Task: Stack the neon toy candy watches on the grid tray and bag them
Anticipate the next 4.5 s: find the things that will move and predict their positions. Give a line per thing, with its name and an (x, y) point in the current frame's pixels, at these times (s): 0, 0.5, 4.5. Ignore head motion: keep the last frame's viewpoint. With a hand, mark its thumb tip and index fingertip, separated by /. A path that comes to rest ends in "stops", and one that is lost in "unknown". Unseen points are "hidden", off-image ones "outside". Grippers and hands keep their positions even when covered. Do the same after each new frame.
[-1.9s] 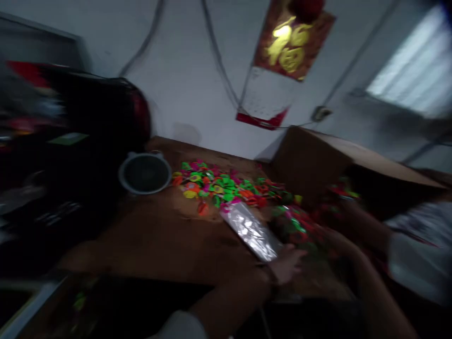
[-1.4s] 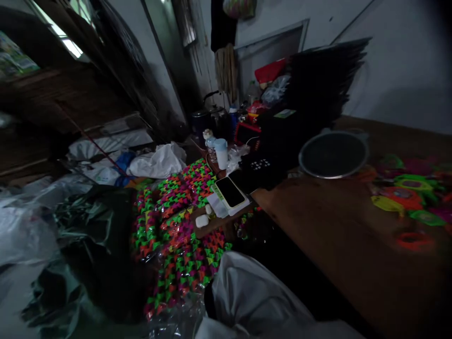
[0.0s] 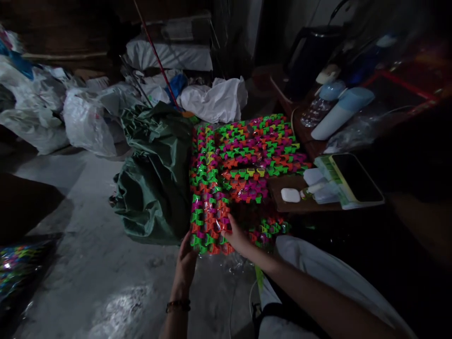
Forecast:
clear bag packed with neon watches: (210, 226) (210, 215) hidden
left hand: (197, 247)/(190, 231) (195, 228)/(195, 223) outside
right hand: (222, 232)/(226, 213) (219, 226)/(219, 209) outside

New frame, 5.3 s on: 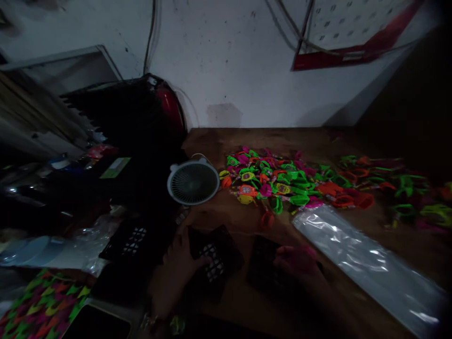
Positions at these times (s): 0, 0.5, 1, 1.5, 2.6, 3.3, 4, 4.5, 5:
black grid tray: (272, 266) (272, 266) (272, 266) (274, 261) (266, 253) (261, 254) (257, 257) stops
small stack of black grid trays: (210, 261) (143, 249) (139, 246) stops
pink toy watch: (299, 256) (292, 247) (264, 227) (246, 232) (237, 227) (230, 228) stops
orange toy watch: (267, 219) (267, 219) (267, 219) (267, 219) (246, 247) (235, 246) (226, 250) stops
yellow toy watch: (245, 199) (245, 199) (245, 199) (245, 199) (245, 199) (243, 198) (254, 215) (254, 215) (258, 250)
orange toy watch: (247, 190) (247, 190) (247, 190) (247, 190) (247, 190) (246, 189) (264, 221) stops
left hand: (203, 256)/(184, 229) (115, 243)/(112, 232) (200, 253)/(198, 239) (244, 286)/(244, 270) (236, 237)/(238, 235) (232, 257)/(233, 248) (222, 258)/(225, 251) (225, 256)/(230, 251) (228, 255)/(231, 253)
right hand: (278, 261)/(278, 252) (269, 253)/(264, 248) (245, 236)/(245, 238) (243, 239)/(241, 243) (239, 253)/(237, 251) (251, 199)/(245, 186) (262, 211)/(253, 206) (260, 206)/(256, 211) (243, 268)/(242, 266)

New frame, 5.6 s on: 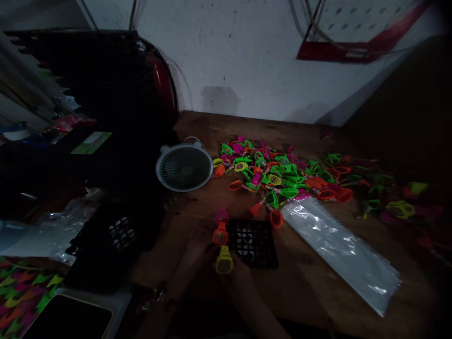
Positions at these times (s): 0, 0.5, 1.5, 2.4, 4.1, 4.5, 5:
black grid tray: (247, 244) (248, 244) (254, 242) hidden (249, 236) (242, 234) (243, 233)
pink toy watch: (222, 217) (222, 217) (220, 211) hidden (217, 203) stops
orange toy watch: (220, 234) (218, 233) (218, 233) (218, 233) (213, 216) (210, 215) (210, 221)
yellow toy watch: (224, 262) (216, 254) (216, 255) (216, 255) (214, 244) (211, 240) (208, 239)
orange toy watch: (255, 209) (255, 209) (236, 201) (236, 192) (224, 197) stops
orange toy watch: (276, 218) (276, 218) (276, 218) (276, 218) (279, 241) (278, 222) (226, 237)
left hand: (216, 243)/(220, 241) (202, 253)/(207, 240) (224, 210)/(220, 202) unknown
right hand: (217, 265)/(212, 264) (264, 211)/(256, 201) (226, 216)/(221, 214) (243, 204)/(241, 201) (274, 226)/(271, 230) (277, 232)/(272, 226) (221, 241)/(217, 238)

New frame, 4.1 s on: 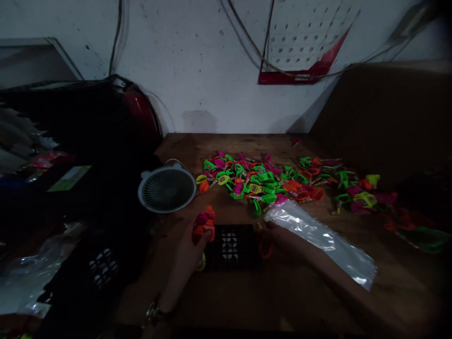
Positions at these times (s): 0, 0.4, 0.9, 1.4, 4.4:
yellow toy watch: (201, 262) (198, 258) (195, 257) (194, 256) hidden
orange toy watch: (265, 248) (261, 229) (213, 251) (206, 250) (209, 239)
green toy watch: (256, 206) (256, 206) (256, 206) (256, 206) (214, 253)
left hand: (207, 229)/(199, 213) (194, 241)/(190, 230) (194, 244)/(191, 236) (195, 246)/(191, 239) (219, 253)/(217, 238)
right hand: (258, 233)/(256, 237) (261, 239)/(256, 234) (208, 257)/(204, 255) (203, 257)/(200, 259) (220, 250)/(212, 244)

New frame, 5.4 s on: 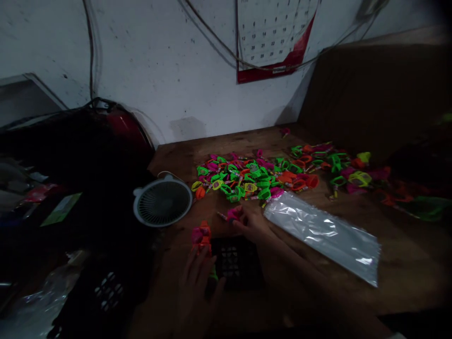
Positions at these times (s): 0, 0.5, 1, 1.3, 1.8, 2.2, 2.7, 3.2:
pink toy watch: (234, 215) (236, 216) (221, 232) (214, 229) (209, 230) (211, 228) (213, 231) (212, 234)
left hand: (216, 274)/(215, 257) (211, 269)/(209, 250) (203, 243)/(210, 231) (202, 246)/(210, 238) (203, 246)/(209, 240) (209, 235)/(213, 217) (216, 233)/(219, 225) (199, 261)/(203, 246)
right hand: (234, 220)/(234, 213) (228, 228)/(228, 220) (216, 242)/(213, 240) (213, 242)/(209, 238) (211, 244)/(210, 240) (212, 249)/(213, 246) (214, 249)/(213, 247) (230, 212)/(224, 211)

